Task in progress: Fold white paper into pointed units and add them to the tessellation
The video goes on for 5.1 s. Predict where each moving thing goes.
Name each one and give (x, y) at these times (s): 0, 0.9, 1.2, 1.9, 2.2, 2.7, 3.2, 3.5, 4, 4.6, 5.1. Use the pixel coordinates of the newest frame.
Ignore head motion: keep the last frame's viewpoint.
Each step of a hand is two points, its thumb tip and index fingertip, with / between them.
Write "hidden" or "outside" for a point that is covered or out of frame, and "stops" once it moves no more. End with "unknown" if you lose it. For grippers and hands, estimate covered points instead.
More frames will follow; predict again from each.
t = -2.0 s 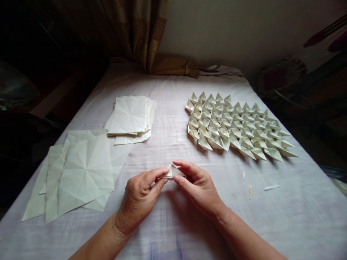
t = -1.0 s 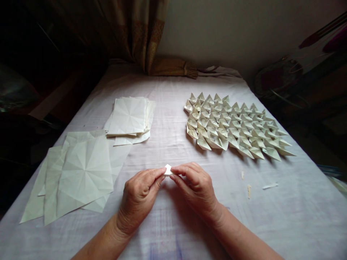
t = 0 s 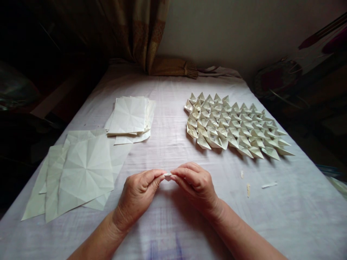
small white folded paper unit: (168, 176) (168, 180) (169, 180) (169, 181) (169, 180) (169, 183) (167, 174) (166, 171) (166, 170) (167, 171) (167, 181)
left hand: (164, 177)/(168, 176) (167, 180)/(170, 185) (165, 178)/(169, 187) (166, 179)/(168, 188) (167, 181)/(168, 189) (166, 181)/(164, 192) (162, 175)/(165, 175) (163, 175)/(163, 171) (163, 174)/(164, 169) (164, 173)/(164, 168) (167, 179)/(168, 175)
right hand: (172, 175)/(170, 175) (171, 176)/(170, 185) (171, 176)/(169, 180) (172, 178)/(171, 187) (174, 176)/(172, 187) (169, 182)/(170, 188) (177, 177)/(172, 177) (176, 177)/(170, 174) (175, 178)/(170, 171) (173, 178)/(171, 175) (176, 176)/(170, 172)

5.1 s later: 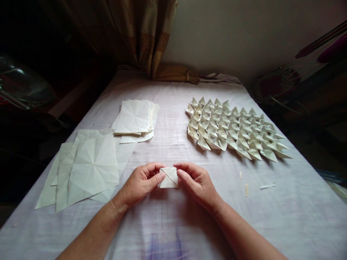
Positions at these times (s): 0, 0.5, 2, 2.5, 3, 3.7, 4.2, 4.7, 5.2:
small white folded paper unit: (169, 177) (170, 174) (167, 167) (167, 167) (168, 168) (164, 173) (166, 170) stops
left hand: (169, 175)/(169, 172) (166, 174)/(165, 156) (163, 167)/(160, 160) (163, 169)/(162, 161) (164, 171)/(163, 163) (163, 170)/(163, 163) (166, 178)/(167, 161) (166, 174)/(167, 164) (162, 172)/(166, 168)
right hand: (177, 172)/(172, 169) (177, 171)/(178, 174) (174, 174)/(172, 176) (174, 174)/(172, 176) (174, 174)/(171, 177) (177, 175)/(175, 169) (173, 177)/(172, 171) stops

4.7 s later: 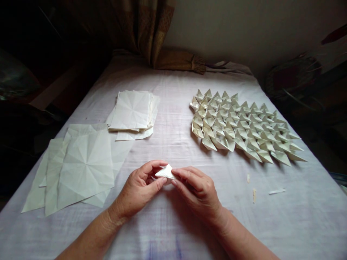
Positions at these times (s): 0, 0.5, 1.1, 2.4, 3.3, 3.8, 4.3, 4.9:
left hand: (167, 179)/(168, 166) (162, 175)/(166, 171) (162, 175)/(164, 177) (170, 178)/(166, 183) (165, 169)/(165, 172) (167, 173)/(169, 171) (168, 175)/(168, 165) (168, 178)/(172, 165)
right hand: (175, 180)/(170, 174) (178, 178)/(173, 175) (177, 176)/(172, 174) (176, 177)/(173, 188) (177, 176)/(176, 187) (177, 178)/(174, 183) (175, 180)/(168, 174) (171, 180)/(168, 173)

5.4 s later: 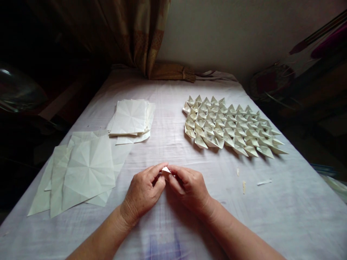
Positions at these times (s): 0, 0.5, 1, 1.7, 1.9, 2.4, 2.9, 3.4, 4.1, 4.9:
left hand: (161, 176)/(169, 164) (159, 177)/(164, 170) (160, 175)/(167, 171) (166, 175)/(161, 173) (167, 174)/(166, 173) (167, 174)/(166, 176) (167, 175)/(165, 176) (167, 174)/(168, 176) (168, 174)/(169, 179) (170, 178)/(170, 184)
right hand: (170, 174)/(166, 169) (175, 173)/(169, 172) (176, 174)/(168, 174) (173, 174)/(172, 175) (172, 173)/(171, 167) (173, 170)/(164, 173) (172, 170)/(167, 171) (173, 168)/(166, 172) (172, 170)/(170, 177) (172, 170)/(172, 178)

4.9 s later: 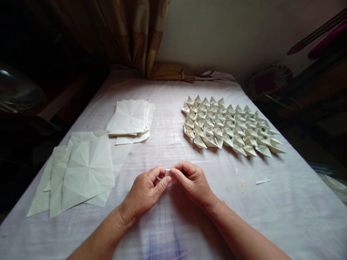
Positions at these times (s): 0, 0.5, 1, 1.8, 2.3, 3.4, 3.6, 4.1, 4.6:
small white folded paper unit: (168, 173) (166, 172) (168, 172) (168, 171) (166, 170) (164, 161) stops
left hand: (169, 178)/(169, 183) (170, 176)/(160, 186) (171, 176)/(164, 187) (168, 173)/(161, 186) (166, 172)/(166, 175) (164, 178)/(168, 164) (164, 179)/(168, 164) (163, 178)/(169, 164) (161, 178)/(168, 166)
right hand: (171, 170)/(171, 177) (169, 173)/(173, 182) (172, 171)/(178, 181) (173, 166)/(175, 179) (171, 170)/(177, 180) (170, 163)/(164, 157) (170, 162)/(164, 158) (175, 162)/(167, 158) (176, 168)/(167, 160)

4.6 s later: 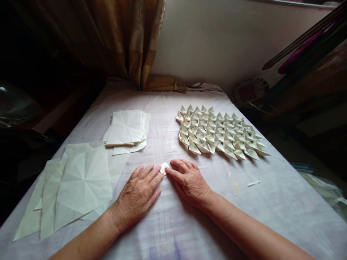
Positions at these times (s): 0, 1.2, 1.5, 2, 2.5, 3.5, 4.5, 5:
small white folded paper unit: (164, 168) (166, 171) (164, 174) (164, 179) (163, 181) (161, 177) (162, 184) (161, 181)
left hand: (159, 187)/(166, 173) (163, 172)/(161, 171) (163, 176)/(162, 177) (163, 176)/(164, 176) (162, 177)/(162, 177) (151, 174)/(151, 175) (157, 186)/(163, 183) (157, 187)/(161, 183)
right hand: (173, 175)/(165, 168) (175, 176)/(171, 167) (165, 172)/(164, 174) (164, 175)/(162, 177) (166, 175)/(163, 178) (172, 173)/(168, 173) (164, 186)/(164, 185) (161, 180)/(163, 181)

